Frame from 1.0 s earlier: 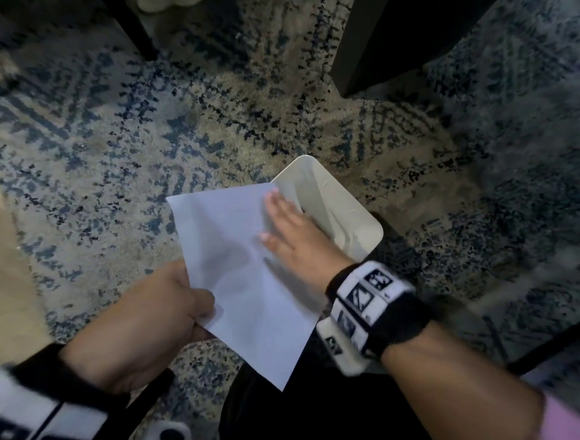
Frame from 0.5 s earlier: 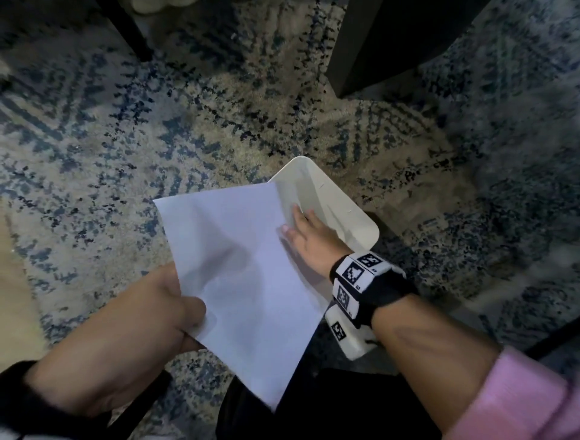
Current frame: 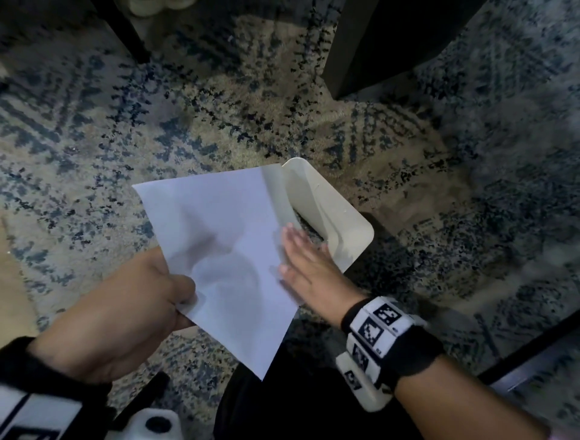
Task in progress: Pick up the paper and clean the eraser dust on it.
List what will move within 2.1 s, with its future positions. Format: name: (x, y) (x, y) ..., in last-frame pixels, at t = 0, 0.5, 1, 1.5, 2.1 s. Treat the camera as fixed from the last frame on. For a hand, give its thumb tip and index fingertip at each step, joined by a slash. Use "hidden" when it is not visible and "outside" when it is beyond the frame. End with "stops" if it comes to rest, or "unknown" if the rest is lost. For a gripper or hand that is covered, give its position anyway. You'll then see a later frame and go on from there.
white sheet of paper: (232, 251) (237, 262) (241, 267) (240, 264) (235, 258)
left hand: (204, 294)/(239, 261) (195, 306)/(237, 280) (210, 303)/(248, 267) (211, 305)/(254, 276) (208, 302)/(233, 283)
right hand: (277, 266)/(281, 227) (306, 239)/(311, 214) (284, 261)/(286, 229) (272, 253)/(277, 223) (303, 249)/(311, 225)

